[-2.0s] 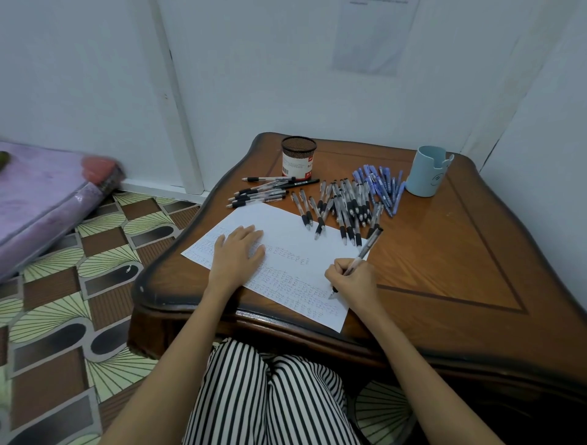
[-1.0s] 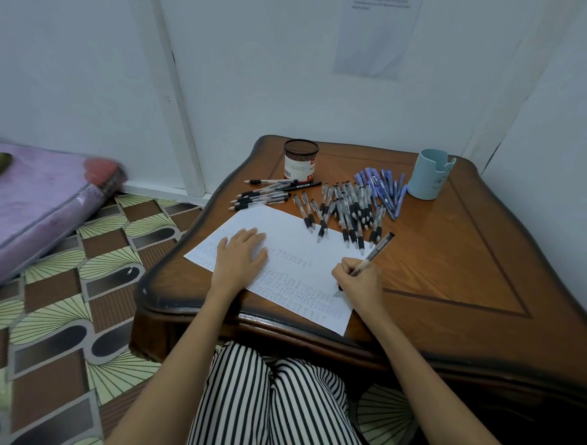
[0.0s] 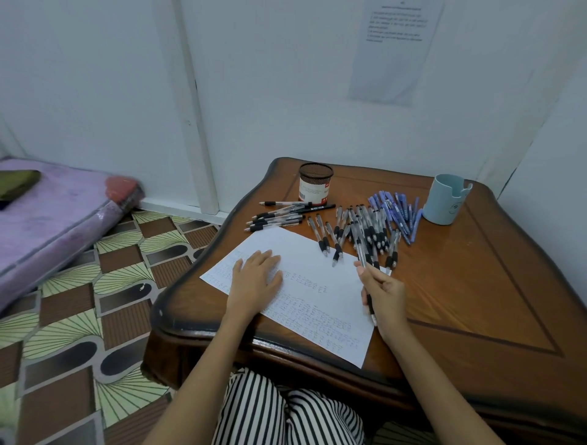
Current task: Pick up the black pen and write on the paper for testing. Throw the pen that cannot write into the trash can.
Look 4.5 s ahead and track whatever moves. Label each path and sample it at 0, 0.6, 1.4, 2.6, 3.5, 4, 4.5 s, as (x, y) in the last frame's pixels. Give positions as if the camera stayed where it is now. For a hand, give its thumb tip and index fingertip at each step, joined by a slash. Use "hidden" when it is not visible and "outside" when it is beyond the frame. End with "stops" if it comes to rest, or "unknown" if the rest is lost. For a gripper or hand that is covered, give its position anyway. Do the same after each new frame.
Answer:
solid black pen: (312, 209) (304, 209) (311, 189) (373, 293) (376, 289) (376, 289) (396, 289)
left hand: (281, 267)/(279, 250) (281, 265)/(279, 248) (280, 267)/(278, 250) (278, 269)/(278, 253) (279, 268)/(277, 252) (278, 268)/(277, 252) (281, 271)/(283, 262)
right hand: (360, 268)/(358, 260) (318, 210)/(314, 204) (312, 184)/(313, 162) (341, 303)/(361, 321) (347, 294)/(364, 315) (350, 296)/(368, 315) (375, 281)/(369, 287)

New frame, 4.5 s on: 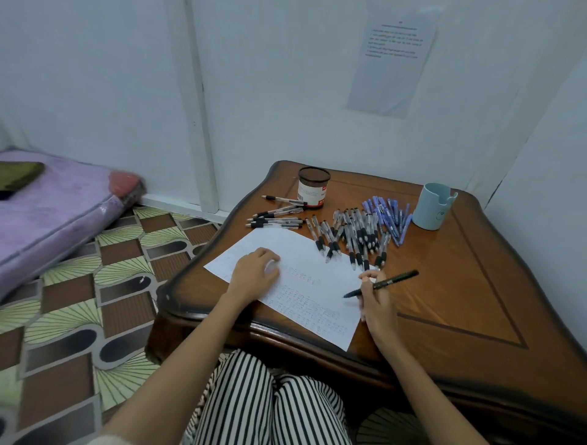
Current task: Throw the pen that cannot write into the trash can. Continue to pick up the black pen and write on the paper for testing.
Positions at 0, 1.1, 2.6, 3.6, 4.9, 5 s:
solid black pen: (382, 284) outside outside hidden hidden hidden
clear pen with black grip: hidden hidden hidden (275, 225) (339, 284) (345, 282)
left hand: (278, 265)/(280, 257) outside outside (255, 238)/(252, 224) (270, 252)/(265, 236) (270, 253)/(265, 237)
right hand: (363, 275)/(357, 281) outside outside (288, 226)/(284, 216) (355, 260)/(361, 255) (356, 258)/(360, 252)

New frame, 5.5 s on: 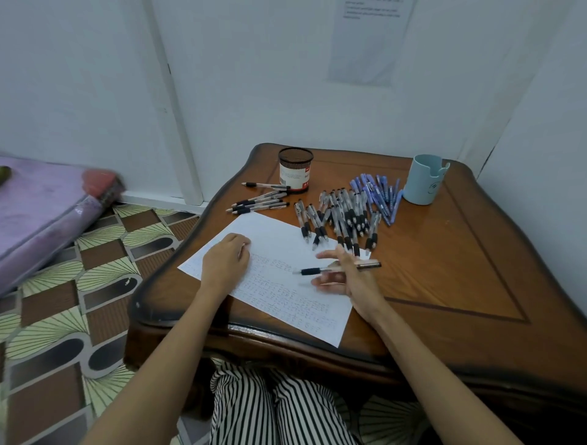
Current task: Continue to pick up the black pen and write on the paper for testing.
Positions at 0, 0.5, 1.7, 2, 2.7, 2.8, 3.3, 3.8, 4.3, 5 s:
clear pen with black grip: (338, 268) (354, 268) (350, 268) (352, 267) (347, 271) (333, 268) (285, 274) (294, 235) (317, 216) (333, 214)
right hand: (335, 248)/(318, 259) (314, 273)/(336, 294) (331, 281)/(348, 290) (331, 280)/(348, 289) (335, 257)/(344, 233) (342, 260)/(339, 240) (283, 260)/(297, 252) (293, 234)/(292, 228) (313, 205)/(314, 205) (281, 207)/(277, 198)

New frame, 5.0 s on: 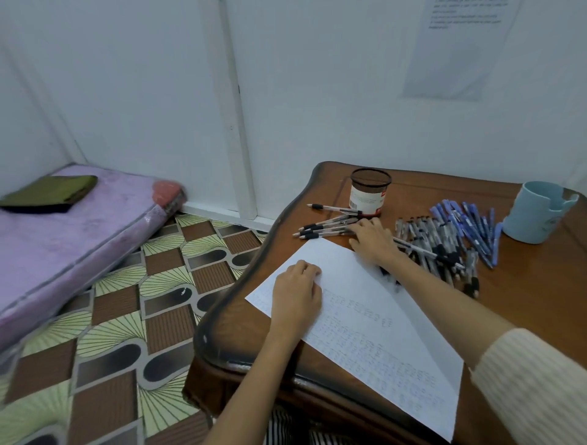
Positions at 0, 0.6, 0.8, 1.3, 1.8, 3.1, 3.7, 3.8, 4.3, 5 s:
clear pen with black grip: (330, 234) (430, 228) (486, 289) (489, 349) (500, 349) (482, 347) (486, 344) (487, 344) (492, 342) (496, 349)
right hand: (353, 235)/(348, 224) (434, 202)/(430, 200) (487, 240)/(476, 227) (478, 301)/(471, 278) (448, 326)/(465, 348) (436, 337)/(472, 367) (441, 334)/(478, 365) (442, 335)/(481, 367) (444, 330)/(480, 365) (481, 319)/(449, 312)

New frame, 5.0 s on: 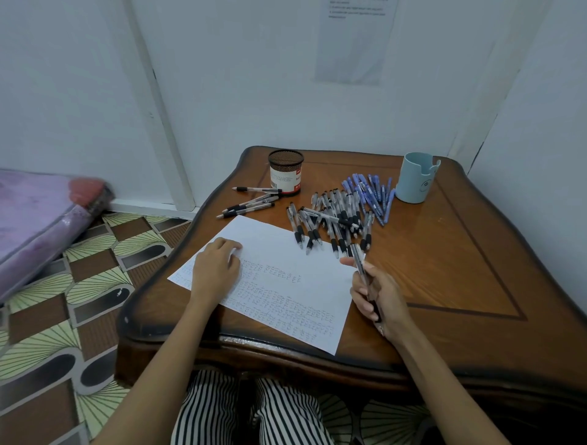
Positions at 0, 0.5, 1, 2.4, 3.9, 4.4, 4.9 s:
clear pen with black grip: (365, 281) (356, 269) (329, 218) hidden hidden hidden hidden
clear pen with black grip: (246, 210) (246, 210) (246, 210) (326, 267) (364, 285) stops
left hand: (235, 251)/(239, 243) (235, 252)/(240, 244) (235, 248)/(241, 240) (251, 260)/(259, 241) (277, 268)/(271, 247) stops
right hand: (362, 263)/(339, 261) (349, 251)/(337, 244) (318, 199)/(326, 191) (346, 241)/(347, 237) (330, 286)/(352, 308) (334, 287)/(354, 305) (337, 284)/(357, 302)

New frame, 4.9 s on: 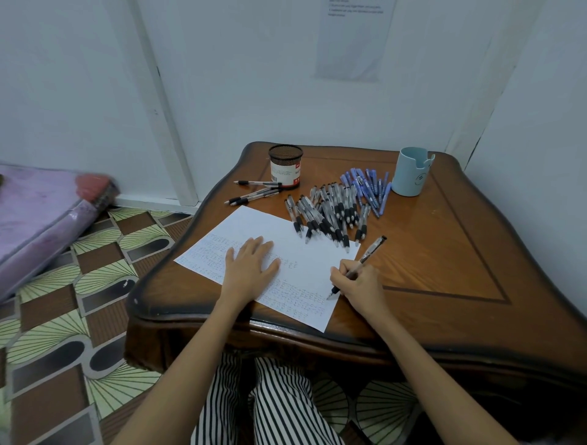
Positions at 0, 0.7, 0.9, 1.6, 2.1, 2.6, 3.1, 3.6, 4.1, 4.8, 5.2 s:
clear pen with black grip: (358, 266) (359, 264) (352, 266) (346, 276) (355, 278) (338, 231) (322, 212) hidden hidden hidden hidden
clear pen with black grip: (256, 197) (256, 197) (256, 197) (256, 197) (256, 197) (256, 197) (256, 197) (254, 198) (281, 191) (317, 246) (329, 250)
left hand: (277, 256)/(271, 238) (277, 256)/(271, 238) (277, 256)/(271, 237) (277, 256)/(271, 237) (277, 255)/(272, 237) (277, 256)/(272, 237) (269, 243)/(265, 229) (233, 225)/(226, 211) (232, 238)/(231, 228) (234, 254)/(230, 238) (235, 253)/(231, 238)
right hand: (332, 270)/(350, 286) (328, 262)/(346, 287) (321, 269)/(332, 253) (341, 257)/(345, 231) (346, 256)/(347, 225) (331, 214)/(330, 215) (306, 194)/(309, 182) (271, 191)/(266, 190) (282, 178)/(281, 173) (323, 223)/(323, 217) (323, 217)/(321, 227)

